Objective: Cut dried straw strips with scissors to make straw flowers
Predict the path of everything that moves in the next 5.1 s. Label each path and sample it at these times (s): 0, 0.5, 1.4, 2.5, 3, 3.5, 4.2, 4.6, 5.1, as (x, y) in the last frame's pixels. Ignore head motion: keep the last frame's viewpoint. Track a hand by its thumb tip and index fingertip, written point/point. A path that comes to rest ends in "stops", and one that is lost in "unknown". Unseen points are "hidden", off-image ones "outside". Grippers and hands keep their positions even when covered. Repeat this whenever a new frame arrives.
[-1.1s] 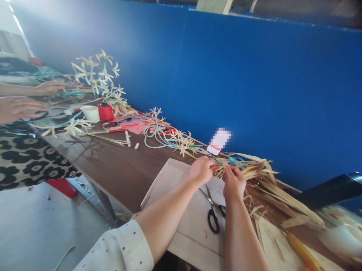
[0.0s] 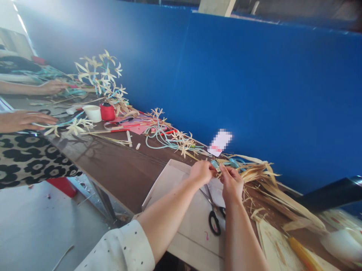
left hand: (216, 173)/(215, 172) (218, 170)/(215, 170) (216, 171)/(214, 173) (219, 168)/(216, 161) (210, 158)/(211, 162) (217, 163)/(216, 166) (216, 168)/(213, 169) (211, 163)/(212, 172) (218, 165)/(215, 170)
right hand: (222, 165)/(222, 169) (232, 164)/(226, 162) (218, 167)/(216, 167) (223, 164)/(221, 168) (228, 166)/(225, 169) (226, 165)/(224, 168) stops

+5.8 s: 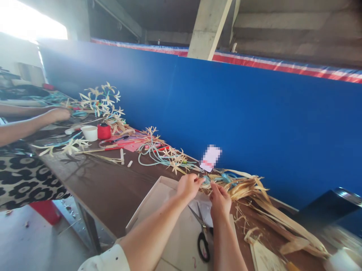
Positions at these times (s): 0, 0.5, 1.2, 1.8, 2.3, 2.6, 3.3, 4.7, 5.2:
left hand: (202, 178)/(201, 183) (208, 184)/(208, 183) (207, 186)/(206, 189) (205, 186)/(202, 189) (204, 185)/(203, 188) (202, 184)/(203, 188) (204, 180)/(205, 184) (207, 187)/(206, 191) (208, 186)/(209, 193)
right hand: (212, 182)/(213, 186) (211, 181)/(212, 184) (209, 181)/(209, 184) (208, 182)/(206, 184) (207, 181)/(206, 181) (205, 181)/(204, 180) (211, 181)/(210, 181) stops

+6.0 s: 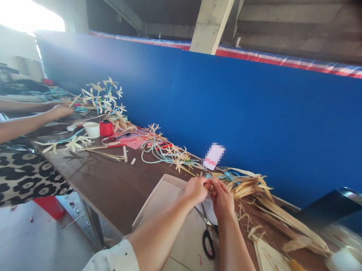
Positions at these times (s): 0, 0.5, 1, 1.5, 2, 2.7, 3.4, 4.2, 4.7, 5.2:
left hand: (209, 184)/(208, 188) (205, 179)/(205, 181) (205, 177)/(206, 180) (209, 183)/(208, 185) (210, 187)/(210, 188) (209, 187)/(212, 191) (213, 186)/(210, 185) (212, 187)/(209, 188) (211, 185)/(210, 187) (210, 182)/(210, 185)
right hand: (215, 180)/(213, 177) (219, 181)/(218, 180) (215, 180)/(215, 183) (214, 181)/(214, 176) (215, 182)/(215, 181) (216, 181)/(216, 182) (214, 181)/(215, 181) (213, 181)/(214, 182) (217, 180)/(216, 182) (222, 181)/(222, 180)

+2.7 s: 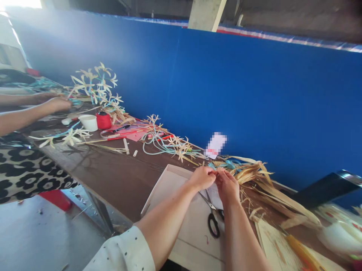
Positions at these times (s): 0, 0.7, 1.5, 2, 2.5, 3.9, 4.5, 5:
small dried straw strip: (215, 172) (214, 172) (214, 173) (214, 173) (217, 172) (220, 170) (225, 170) (255, 166)
left hand: (212, 175)/(216, 179) (216, 174)/(213, 173) (215, 175)/(213, 176) (214, 173)/(213, 175) (213, 170)/(213, 173) (209, 172)/(207, 171) (208, 174)/(206, 174) (207, 180)/(206, 183)
right hand: (220, 169)/(220, 170) (218, 169)/(219, 169) (217, 169)/(218, 170) (221, 168)/(219, 170) (226, 169)/(225, 167) (234, 170)/(235, 170) (238, 170)/(238, 168) (256, 168)/(257, 166)

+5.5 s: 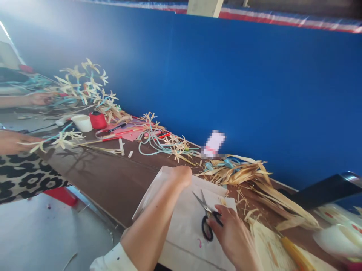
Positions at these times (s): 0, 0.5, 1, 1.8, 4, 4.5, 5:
black-handled scissors: (207, 212) (209, 212) (213, 213) (212, 219) hidden hidden hidden
left hand: (188, 182)/(189, 180) (189, 165)/(184, 167) (193, 185)/(194, 184) (185, 179)/(188, 180) (207, 163)/(205, 166) (226, 188)/(229, 187) (237, 259)/(245, 259)
right hand: (214, 217)/(215, 207) (214, 220)/(212, 209) (220, 222)/(216, 211) (218, 228)/(216, 214) unknown

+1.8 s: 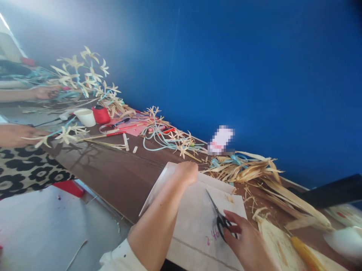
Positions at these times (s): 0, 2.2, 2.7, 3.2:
left hand: (192, 176)/(195, 177) (216, 161)/(214, 163) (238, 188)/(241, 186) (252, 262)/(259, 262)

